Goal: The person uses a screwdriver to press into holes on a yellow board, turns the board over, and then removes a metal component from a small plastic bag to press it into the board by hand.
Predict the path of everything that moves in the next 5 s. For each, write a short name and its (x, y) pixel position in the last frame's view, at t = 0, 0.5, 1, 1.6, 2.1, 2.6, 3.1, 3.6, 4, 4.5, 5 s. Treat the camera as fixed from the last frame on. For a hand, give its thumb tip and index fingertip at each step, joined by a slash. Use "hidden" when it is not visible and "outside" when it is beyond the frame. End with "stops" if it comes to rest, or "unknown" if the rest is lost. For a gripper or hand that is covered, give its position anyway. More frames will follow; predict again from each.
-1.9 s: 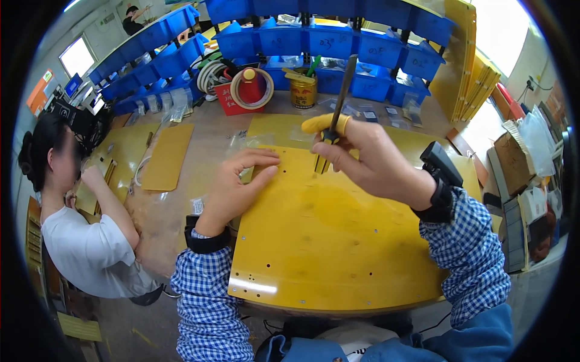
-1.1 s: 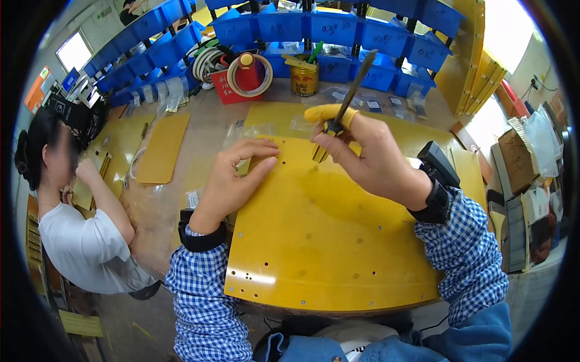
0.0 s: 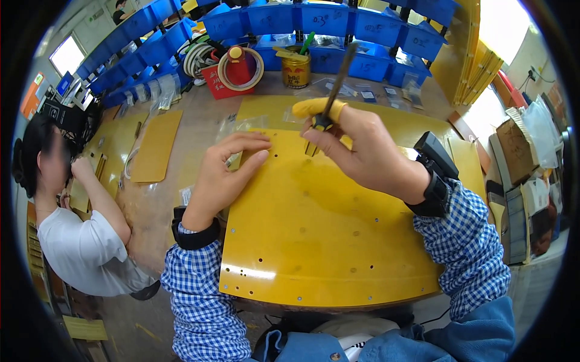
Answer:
screwdriver with yellow and black handle: (325, 115) (312, 128) (318, 125) (324, 156) (326, 153) (319, 159) (315, 161) (322, 164) (314, 162) (323, 162) (336, 173)
right hand: (306, 138)/(306, 117) (306, 143)/(299, 119) (305, 141)/(309, 126) (303, 183)/(312, 167) (305, 182)/(321, 167) (304, 182)/(320, 167) (303, 185)/(312, 167) (303, 188)/(314, 169) (303, 185)/(315, 169) (302, 185)/(309, 168) (304, 202)/(319, 186)

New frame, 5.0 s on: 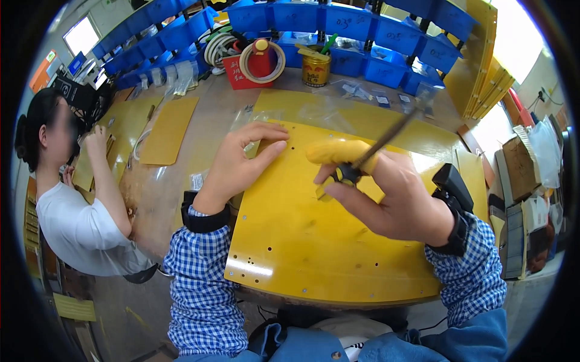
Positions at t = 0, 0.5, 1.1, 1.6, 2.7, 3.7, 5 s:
screwdriver with yellow and black handle: (355, 167) (325, 209) (331, 200) (331, 201) (340, 205) (327, 206) (399, 216)
right hand: (323, 193)/(338, 179) (324, 228)/(319, 206) (318, 221)/(329, 203) (320, 220)/(337, 204) (316, 229)/(323, 204) (324, 222)/(310, 202) (381, 229)/(375, 201)

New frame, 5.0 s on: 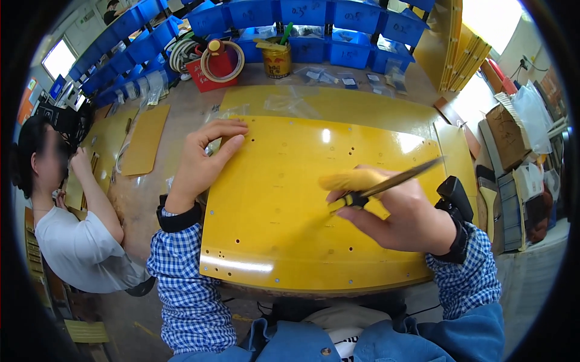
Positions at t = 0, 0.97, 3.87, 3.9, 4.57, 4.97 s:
screwdriver with yellow and black handle: (363, 195) (383, 187) (360, 204) (360, 203) (363, 196) (384, 186)

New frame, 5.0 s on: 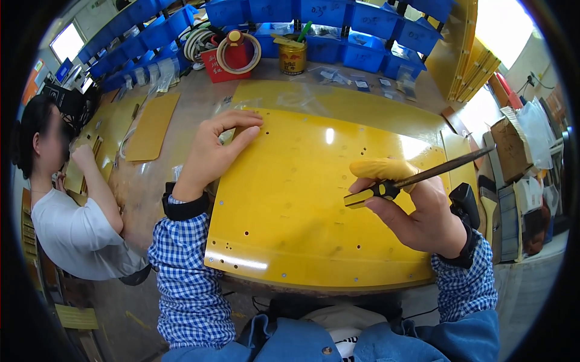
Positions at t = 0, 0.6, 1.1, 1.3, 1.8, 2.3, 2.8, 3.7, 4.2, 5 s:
screwdriver with yellow and black handle: (394, 186) (372, 242) (387, 245) (397, 237) (373, 240) (376, 243) (397, 243) (398, 244) (395, 240) (378, 243)
right hand: (363, 206)/(352, 175) (351, 255)/(337, 228) (353, 258)/(341, 231) (361, 253)/(350, 225) (355, 254)/(343, 231) (355, 257)/(345, 231) (356, 257)/(343, 229) (360, 259)/(350, 227) (356, 259)/(344, 231) (353, 259)/(342, 233)

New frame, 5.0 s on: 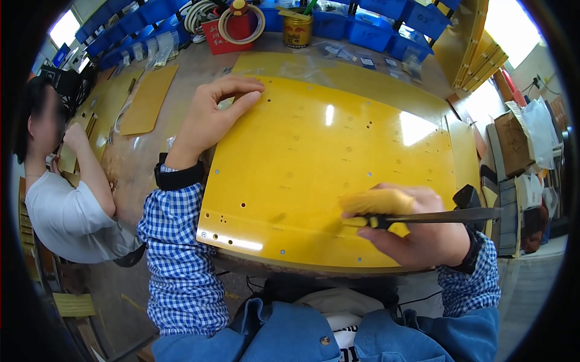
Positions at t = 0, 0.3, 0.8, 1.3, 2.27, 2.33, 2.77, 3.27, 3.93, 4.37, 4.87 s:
screwdriver with yellow and black handle: (388, 219) (390, 203) (331, 196) (319, 204) (340, 191) (328, 200) (326, 206) (313, 207) (327, 205) (320, 203) (470, 143)
left hand: (255, 95)/(261, 89) (256, 94)/(262, 89) (260, 94)/(264, 86) (263, 94)/(268, 86) (261, 94)/(266, 86) (262, 93)/(266, 86) (263, 93)/(267, 85) (262, 93)/(266, 85) (263, 93)/(268, 86) (261, 93)/(265, 86) (262, 113)/(261, 91)
right hand: (360, 236)/(350, 206) (358, 224)/(344, 193) (297, 225)/(274, 191) (300, 223)/(280, 194) (301, 218)/(281, 181) (300, 220)/(279, 187) (298, 226)/(272, 193) (288, 228)/(264, 198) (300, 224)/(281, 191) (293, 225)/(272, 193) (467, 153)/(469, 130)

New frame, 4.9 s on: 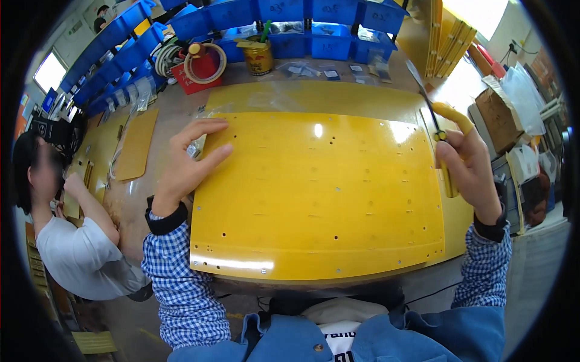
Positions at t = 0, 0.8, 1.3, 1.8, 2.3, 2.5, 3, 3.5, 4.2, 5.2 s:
screwdriver with yellow and black handle: (440, 134) (404, 128) (322, 147) (380, 112) (446, 130) (448, 131) (448, 133) (448, 127) (430, 147) (439, 151)
left hand: (228, 150)/(226, 130) (256, 249)/(252, 176) (258, 250)/(257, 172) (266, 241)/(264, 176) (263, 241)/(255, 179) (269, 228)/(258, 169) (306, 220)/(304, 164) (304, 222)/(298, 165) (300, 256)/(299, 206) (307, 259)/(297, 215)
right hand: (436, 146)/(436, 121) (395, 152)/(393, 109) (315, 167)/(303, 140) (362, 128)/(353, 100) (440, 134)/(435, 113) (442, 135)/(437, 114) (440, 139)/(435, 117) (445, 127)/(446, 110) (426, 149)/(433, 136) (431, 149)/(438, 151)

